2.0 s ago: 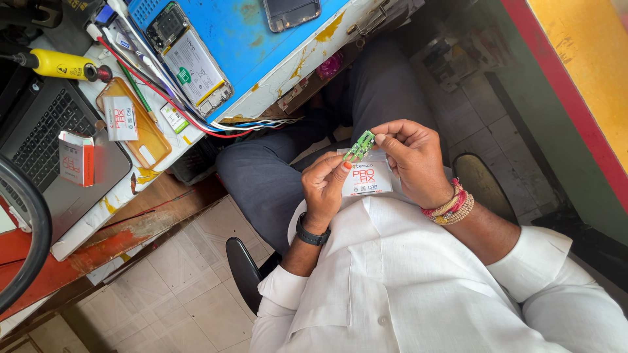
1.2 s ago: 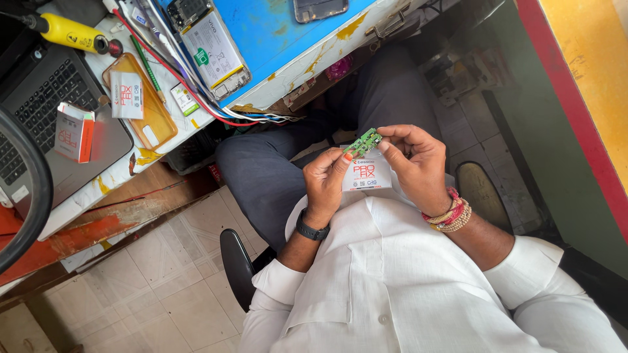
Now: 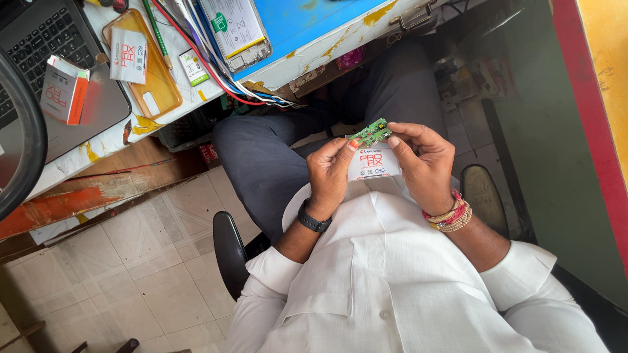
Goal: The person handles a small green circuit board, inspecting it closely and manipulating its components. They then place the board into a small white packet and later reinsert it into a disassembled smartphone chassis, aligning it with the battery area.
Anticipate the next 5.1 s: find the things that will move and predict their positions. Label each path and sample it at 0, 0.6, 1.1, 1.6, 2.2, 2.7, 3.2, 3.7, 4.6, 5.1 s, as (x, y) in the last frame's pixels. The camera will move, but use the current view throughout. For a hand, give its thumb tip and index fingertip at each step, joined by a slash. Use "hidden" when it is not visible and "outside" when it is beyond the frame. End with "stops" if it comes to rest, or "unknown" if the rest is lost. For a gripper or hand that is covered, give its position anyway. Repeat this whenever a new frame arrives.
small green circuit board: (369, 130) (367, 129) (370, 131) (371, 135) (375, 143) (402, 146) (386, 141) (374, 142) (370, 148) (375, 148)
small green circuit board: (375, 137) (369, 142) (369, 144) hidden hidden (349, 172) (329, 171) (318, 177) (316, 192) (316, 192)
left hand: (354, 143)/(360, 140) (354, 143)/(360, 142) (355, 146)/(359, 143) (356, 145)/(358, 144) (362, 149)/(363, 143) (364, 160)/(365, 143) (368, 163)/(369, 144) stops
right hand: (392, 140)/(390, 127) (389, 140)/(390, 129) (389, 139)/(391, 129) (388, 139)/(392, 119) (381, 144)/(379, 141) (399, 148)/(400, 144) (385, 143)/(389, 137) (374, 148)/(379, 136) (372, 148)/(376, 145) (379, 149)/(384, 141)

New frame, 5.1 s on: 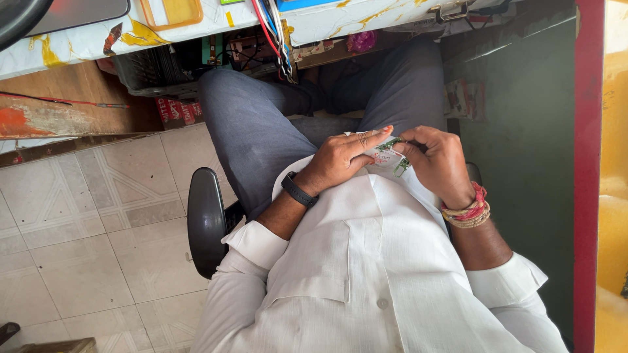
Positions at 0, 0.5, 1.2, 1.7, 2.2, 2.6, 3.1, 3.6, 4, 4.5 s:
left hand: (377, 162)/(390, 132) (376, 156)/(389, 132) (376, 161)/(390, 136) (377, 165)/(389, 133) (377, 162)/(388, 128) (376, 164)/(388, 126) (376, 165)/(387, 126) (376, 165)/(386, 125) stops
right hand: (394, 147)/(400, 141) (398, 146)/(400, 141) (396, 141)/(400, 138) (393, 145)/(401, 143) (390, 143)/(396, 133) (405, 138)/(401, 137) (393, 139)/(394, 136) (378, 141)/(383, 135) (384, 146)/(386, 137) (387, 148)/(395, 135)

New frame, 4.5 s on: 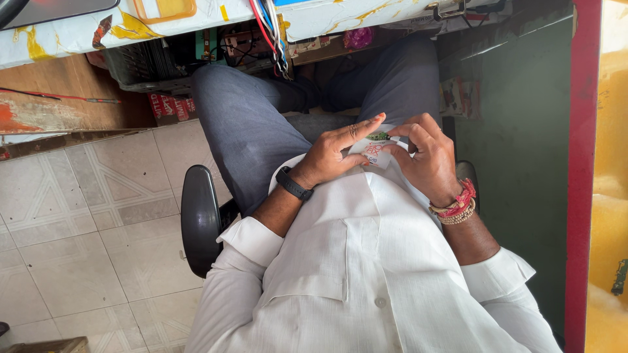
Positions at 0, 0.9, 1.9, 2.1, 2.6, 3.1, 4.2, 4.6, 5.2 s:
white PRO FIX packet: (376, 150) (375, 145) (362, 146) (359, 147) (328, 147) (330, 153) (229, 70) (231, 54) (263, 101)
white PRO FIX packet: hidden hidden outside outside outside outside outside (87, 7) (209, 118)
left hand: (372, 166)/(381, 121) (372, 166)/(379, 118) (350, 138)/(341, 98) (345, 154)/(341, 110) (247, 114)/(244, 105) (162, 2)/outside outside outside (242, 101)/(251, 98)
right hand: (384, 148)/(393, 135) (377, 154)/(384, 141) (374, 155)/(374, 137) (370, 140)/(373, 130) (338, 139)/(338, 141) (344, 145)/(338, 142) (236, 45)/(242, 42) (242, 32)/(250, 29) (264, 98)/(264, 79)

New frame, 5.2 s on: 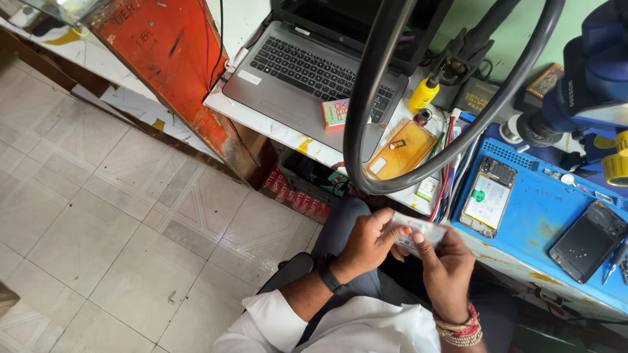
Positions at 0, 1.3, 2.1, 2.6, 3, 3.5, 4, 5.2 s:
white PRO FIX packet: (416, 235) (438, 263) (432, 286) (428, 289) (426, 290) (417, 284) hidden hidden
white PRO FIX packet: (412, 229) (443, 259) (443, 281) (438, 285) (438, 286) hidden hidden hidden
colorful PRO FIX box: (338, 114) (404, 258) (413, 273) (414, 276) (414, 279) (416, 276) (416, 264) (404, 310)
left hand: (409, 227)/(406, 227) (398, 274)/(416, 240) (401, 289)/(432, 254) (398, 285)/(432, 257) (396, 287)/(435, 264) (402, 288)/(429, 253) (408, 284)/(414, 243) (397, 300)/(400, 299)
right hand: (419, 235)/(425, 225) (439, 265)/(452, 254) (435, 290)/(440, 276) (430, 281)/(433, 276) (426, 281)/(430, 273) (421, 279)/(428, 277) (431, 285)/(434, 272) (410, 311)/(407, 305)

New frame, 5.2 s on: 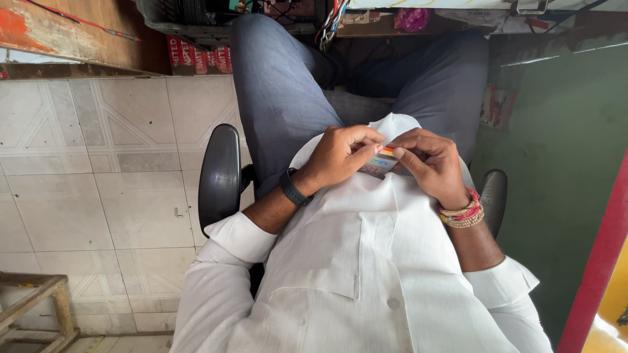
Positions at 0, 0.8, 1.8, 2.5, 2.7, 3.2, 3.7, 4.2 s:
small green circuit board: hidden hidden hidden hidden hidden hidden (413, 165) (431, 67)
colorful PRO FIX box: (381, 161) (379, 165) outside outside stops
open smartphone chassis with battery: hidden hidden outside outside outside (308, 93) (314, 93) (382, 19)
left hand: (377, 147)/(382, 143) (373, 168)/(379, 157) outside outside outside (261, 46)/(333, 16) (254, 49)/(332, 12) outside
right hand: (395, 152)/(390, 148) (394, 170)/(391, 157) outside outside (337, 55)/outside (347, 130)/(369, 89) (416, 153)/(413, 129) (423, 71)/(416, 65)

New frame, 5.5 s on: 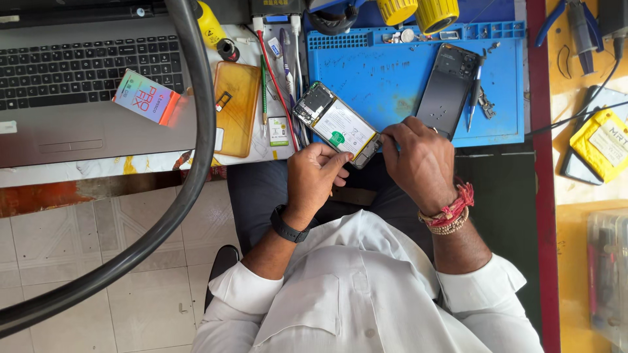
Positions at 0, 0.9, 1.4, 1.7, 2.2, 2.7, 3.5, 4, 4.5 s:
small green circuit board: (381, 140) (379, 165) (375, 168) (380, 144) (373, 134) (374, 130) (373, 130) (370, 131) (366, 132)
open smartphone chassis with battery: (338, 125) (337, 114) (337, 114) (334, 113) (335, 115) (336, 112) (335, 111) (333, 114) (331, 115)
left hand: (347, 155)/(342, 160) (372, 183)/(364, 184) (371, 181)/(370, 192) (360, 149)/(351, 144) (363, 157)/(355, 132) (359, 153)/(360, 139) stops
right hand: (385, 136)/(387, 136) (383, 166)/(385, 141) (385, 171)/(374, 163) (388, 139)/(380, 136) (382, 139)/(374, 127) (385, 135)/(374, 126) (386, 140)/(376, 126) (391, 131)/(378, 117) (386, 134)/(371, 121)

